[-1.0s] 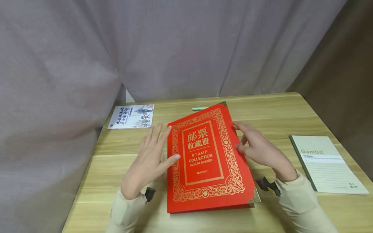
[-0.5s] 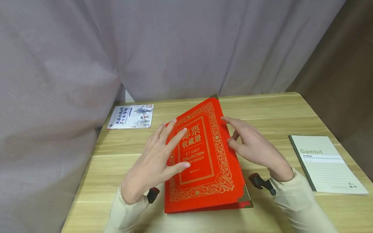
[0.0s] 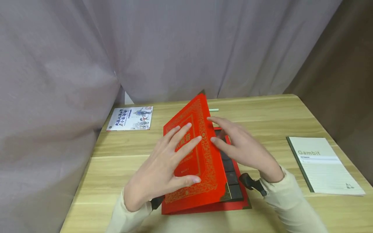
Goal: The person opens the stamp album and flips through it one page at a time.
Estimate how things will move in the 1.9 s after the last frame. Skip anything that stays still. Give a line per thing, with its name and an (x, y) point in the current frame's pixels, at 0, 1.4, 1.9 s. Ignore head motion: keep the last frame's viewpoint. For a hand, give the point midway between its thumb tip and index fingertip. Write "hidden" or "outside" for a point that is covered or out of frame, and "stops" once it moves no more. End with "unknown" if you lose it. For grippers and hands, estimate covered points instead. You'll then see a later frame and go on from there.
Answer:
red stamp album binder: (201, 162) (182, 163) (180, 165)
left hand: (208, 157) (195, 191) (187, 189)
right hand: (215, 130) (204, 132) (212, 132)

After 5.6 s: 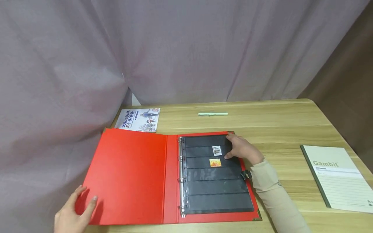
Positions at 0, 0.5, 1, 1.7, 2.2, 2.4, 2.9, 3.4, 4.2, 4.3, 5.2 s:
black album page with white and orange stamps: (214, 173) (214, 173) (214, 173) (215, 173) (215, 173) (215, 172) (215, 172) (214, 171) (214, 170) (214, 170) (209, 165)
left hand: (97, 190) (108, 192) (122, 191) (152, 190) (165, 190) (164, 189) (165, 179) (167, 174) (168, 174) stops
right hand: (231, 146) (232, 145) (231, 146) (230, 148) (232, 146) (232, 144) (231, 143) (233, 140) (243, 142) (243, 146) (231, 144)

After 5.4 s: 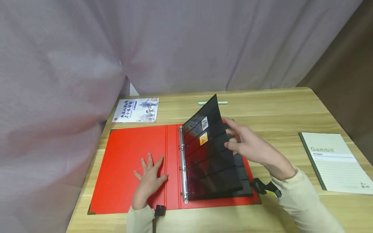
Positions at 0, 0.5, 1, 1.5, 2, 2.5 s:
black album page with white and orange stamps: (207, 152) (201, 150) (194, 150) (188, 153) (180, 153) (174, 150)
left hand: (171, 166) (172, 165) (171, 165) (168, 153) (178, 137) (180, 140)
right hand: (229, 130) (216, 124) (204, 123) (193, 125) (182, 128) (181, 129)

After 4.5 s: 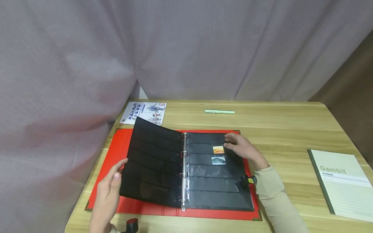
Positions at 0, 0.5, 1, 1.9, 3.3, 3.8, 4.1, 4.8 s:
left hand: (132, 165) (132, 166) (135, 170) (137, 172) (173, 157) (174, 163) stops
right hand: (230, 140) (231, 143) (231, 147) (233, 146) (233, 146) (238, 142) (239, 141) (240, 138)

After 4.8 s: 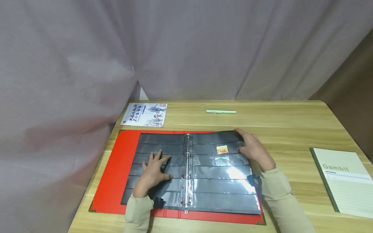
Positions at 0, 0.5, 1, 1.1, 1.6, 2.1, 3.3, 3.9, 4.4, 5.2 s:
black album page with orange and gray-blue stamps: (222, 170) (221, 169) (221, 169) (221, 169) (222, 166) (219, 163) (207, 157) (199, 157) (193, 157) (184, 156)
right hand: (243, 137) (246, 138) (251, 148) (250, 149) (248, 141) (242, 136) (218, 124) (208, 122) (199, 123) (186, 125)

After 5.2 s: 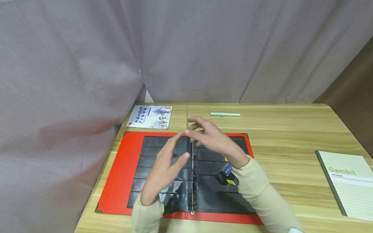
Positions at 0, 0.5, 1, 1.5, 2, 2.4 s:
black album page with orange and gray-blue stamps: (190, 155) (187, 157) (183, 159) (177, 162) (173, 163) (169, 165)
left hand: (193, 141) (190, 144) (184, 149) (176, 153) (169, 158) (164, 159)
right hand: (192, 125) (201, 129) (223, 138) (232, 137) (236, 142) (239, 145)

